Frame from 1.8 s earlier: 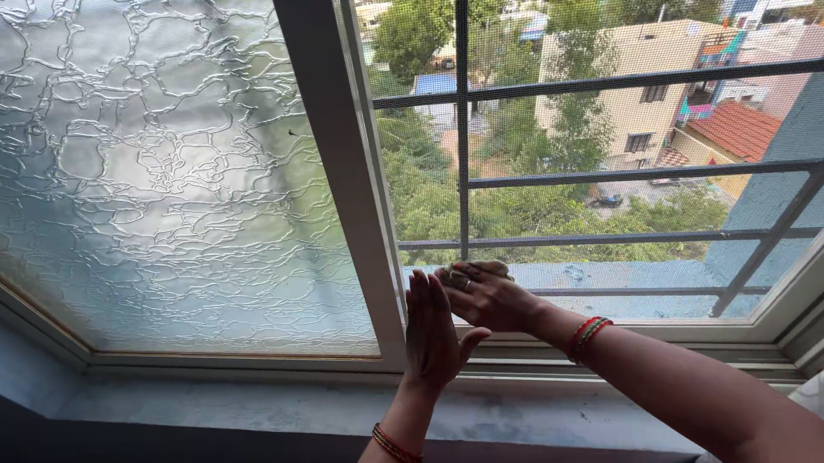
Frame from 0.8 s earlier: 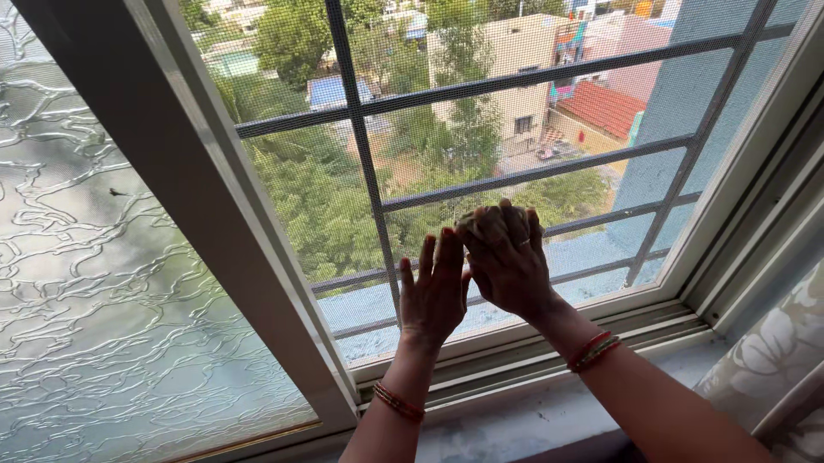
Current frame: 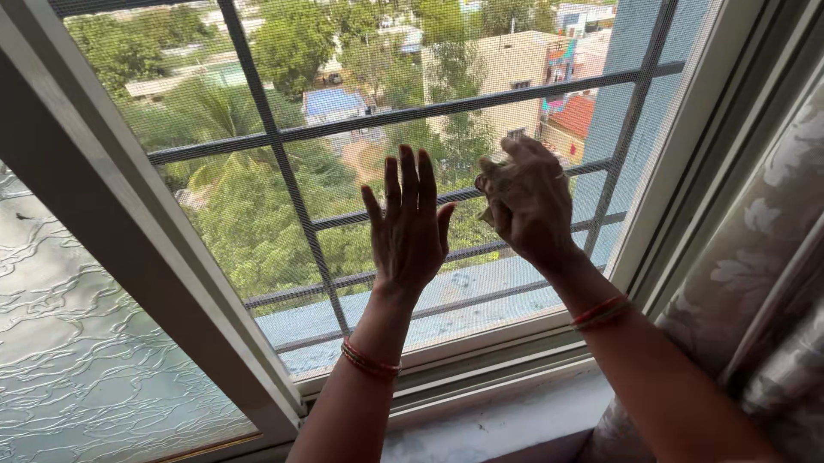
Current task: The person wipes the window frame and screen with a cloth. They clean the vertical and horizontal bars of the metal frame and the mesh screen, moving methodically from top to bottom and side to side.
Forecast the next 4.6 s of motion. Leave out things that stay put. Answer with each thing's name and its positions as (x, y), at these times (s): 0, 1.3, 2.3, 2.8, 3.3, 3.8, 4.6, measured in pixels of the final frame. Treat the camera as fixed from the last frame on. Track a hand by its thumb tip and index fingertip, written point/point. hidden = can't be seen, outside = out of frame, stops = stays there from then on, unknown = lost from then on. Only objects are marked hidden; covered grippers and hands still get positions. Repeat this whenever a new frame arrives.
crumpled beige cloth: (512, 180) (604, 161) (655, 170) (664, 169) (605, 278) (670, 209) (591, 316)
left hand: (451, 205)/(421, 159) (489, 208)/(473, 163) (544, 243)/(524, 194) (556, 214)/(540, 163) (558, 289)/(584, 253) (554, 280)/(560, 246) (553, 341)/(548, 298)
right hand: (487, 186)/(484, 165) (566, 168)/(586, 133) (642, 186)/(644, 157) (597, 196)/(640, 145) (595, 303)/(589, 274) (643, 220)/(670, 190) (596, 340)/(580, 306)

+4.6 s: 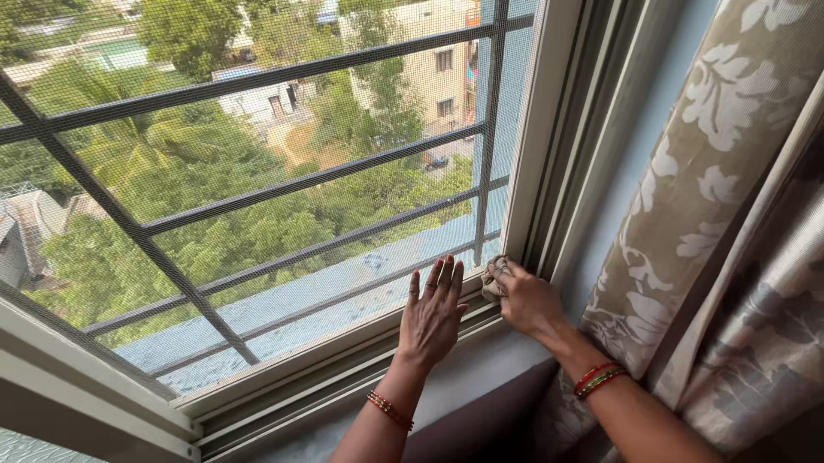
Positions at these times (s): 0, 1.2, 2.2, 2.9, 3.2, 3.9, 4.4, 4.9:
crumpled beige cloth: (500, 275) (385, 255) (198, 256) (168, 346) (127, 333) (233, 396) (403, 342) (470, 325)
left hand: (462, 304)/(454, 263) (336, 319)/(299, 281) (224, 338)/(159, 307) (240, 414)/(196, 383) (233, 434)/(171, 406) (268, 434)/(215, 391) (320, 421)/(288, 371) (397, 388)/(371, 332)
right hand: (505, 297)/(489, 267) (396, 276)/(368, 253) (214, 284)/(176, 263) (178, 357)/(143, 348) (137, 354)/(77, 346) (236, 444)/(201, 414) (416, 360)/(395, 345) (428, 336)/(435, 315)

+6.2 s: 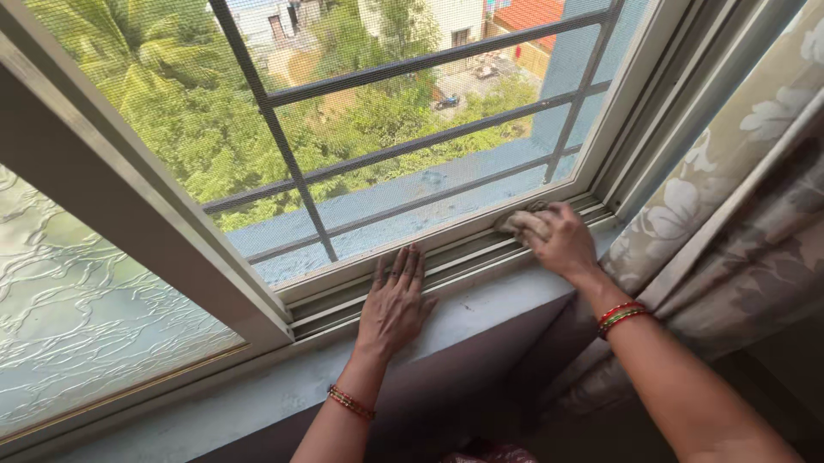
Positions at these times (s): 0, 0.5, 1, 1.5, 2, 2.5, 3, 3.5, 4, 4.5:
crumpled beige cloth: (528, 224) (438, 256) (434, 270) (357, 298) (410, 281) (454, 255) (568, 214) (570, 217) (628, 171) (657, 144)
left hand: (437, 297)/(418, 249) (382, 322)/(330, 278) (363, 338)/(313, 292) (377, 363)/(288, 302) (380, 362)/(319, 298) (467, 318)/(419, 256) (483, 308)/(430, 253) (530, 297)/(486, 239) (543, 292)/(500, 232) (612, 229)/(569, 156)
right hand: (523, 231)/(532, 213) (436, 268)/(446, 258) (444, 279)/(436, 261) (370, 308)/(349, 290) (423, 286)/(407, 275) (458, 265)/(451, 247) (567, 218)/(569, 204) (558, 220)/(566, 208) (606, 192)/(611, 188) (625, 168)/(628, 145)

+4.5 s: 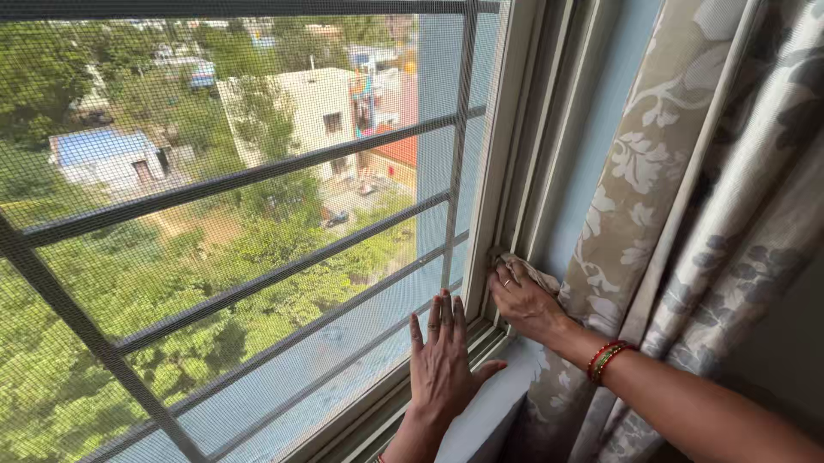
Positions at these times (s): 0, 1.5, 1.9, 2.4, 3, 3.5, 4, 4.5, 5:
crumpled beige cloth: (521, 273) (591, 89) outside (602, 26) outside outside (591, 104) (559, 64) (542, 148)
left hand: (507, 366)/(451, 298) (549, 214)/(521, 146) (580, 186)/(550, 111) (583, 129)/(573, 57) (549, 113)/(555, 48) (549, 107)/(557, 41) (538, 127)/(541, 77) (501, 168)/(509, 123) (500, 194)/(506, 150)
right hand: (503, 297)/(499, 276) (557, 132)/(561, 85) (588, 29)/outside (592, 42)/(609, 36) (600, 7)/outside (577, 25)/outside (552, 143)/(549, 92) (539, 81)/(545, 39) (515, 182)/(527, 132)

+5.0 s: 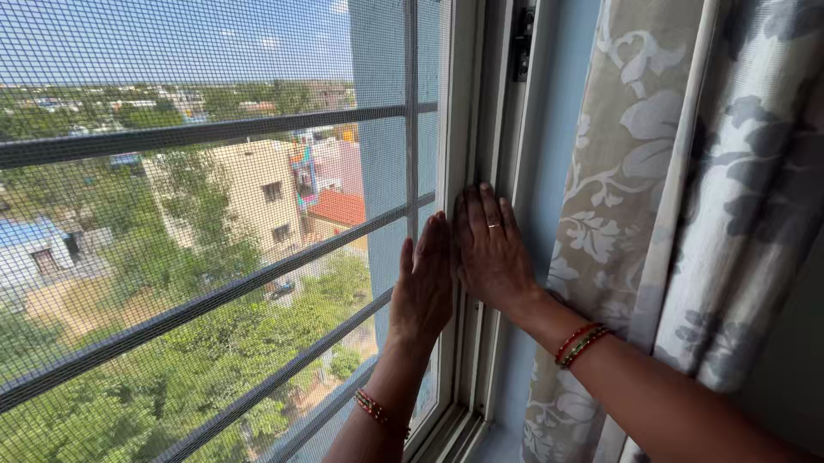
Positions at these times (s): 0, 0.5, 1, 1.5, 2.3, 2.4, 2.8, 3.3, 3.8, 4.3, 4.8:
crumpled beige cloth: (479, 216) (464, 316) (462, 263) (453, 381) (427, 178) (422, 203) (412, 332) (397, 67) (384, 229) outside (277, 273)
left hand: (443, 267)/(443, 221) (439, 348)/(439, 307) (430, 374)/(433, 332) (422, 434)/(424, 390) (352, 247)/(324, 184) (353, 259)/(328, 196) (367, 301)/(351, 243) (288, 196)/(226, 94) (264, 171)/(198, 72) (260, 170)/(196, 74) (201, 171)/(173, 81)
right hand: (457, 252)/(461, 202) (460, 336)/(453, 305) (458, 286)/(455, 255) (450, 401)/(445, 374) (420, 206)/(424, 145) (411, 232)/(423, 177) (396, 346)/(412, 308) (375, 80)/(398, 20) (357, 255)/(373, 202) outside (258, 337)/(226, 324)

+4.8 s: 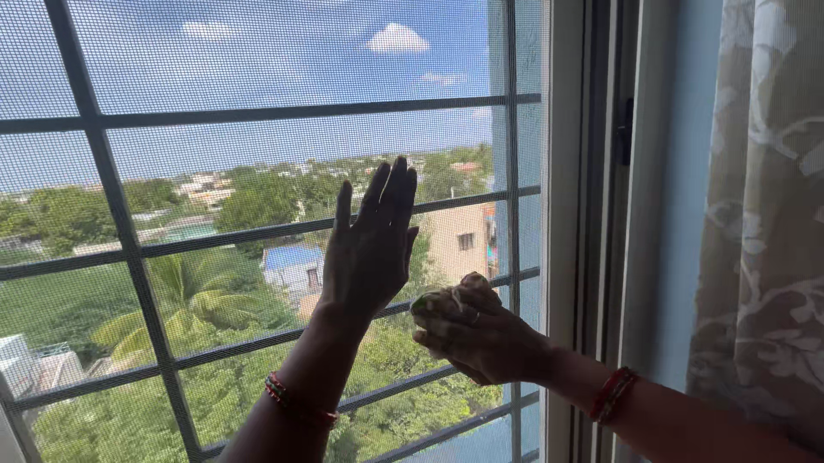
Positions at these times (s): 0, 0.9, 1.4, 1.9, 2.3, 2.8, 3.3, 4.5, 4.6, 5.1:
crumpled beige cloth: (451, 309) (261, 164) (410, 151) (178, 145) (293, 176) (228, 175) outside (270, 439) (274, 406) (362, 279)
left hand: (414, 229)/(408, 172) (210, 231)/(161, 168) (201, 258)/(134, 197) (180, 261)/(119, 203) (156, 275)/(93, 216) outside outside (214, 414)/(163, 364) (229, 400)/(181, 348) (325, 312)/(297, 263)
right hand: (431, 356)/(412, 340) (222, 188)/(212, 139) (393, 150)/(391, 110) (134, 151)/(123, 103) (280, 208)/(257, 185) (191, 183)/(185, 132) outside outside (266, 444)/(226, 429) (340, 312)/(325, 277)

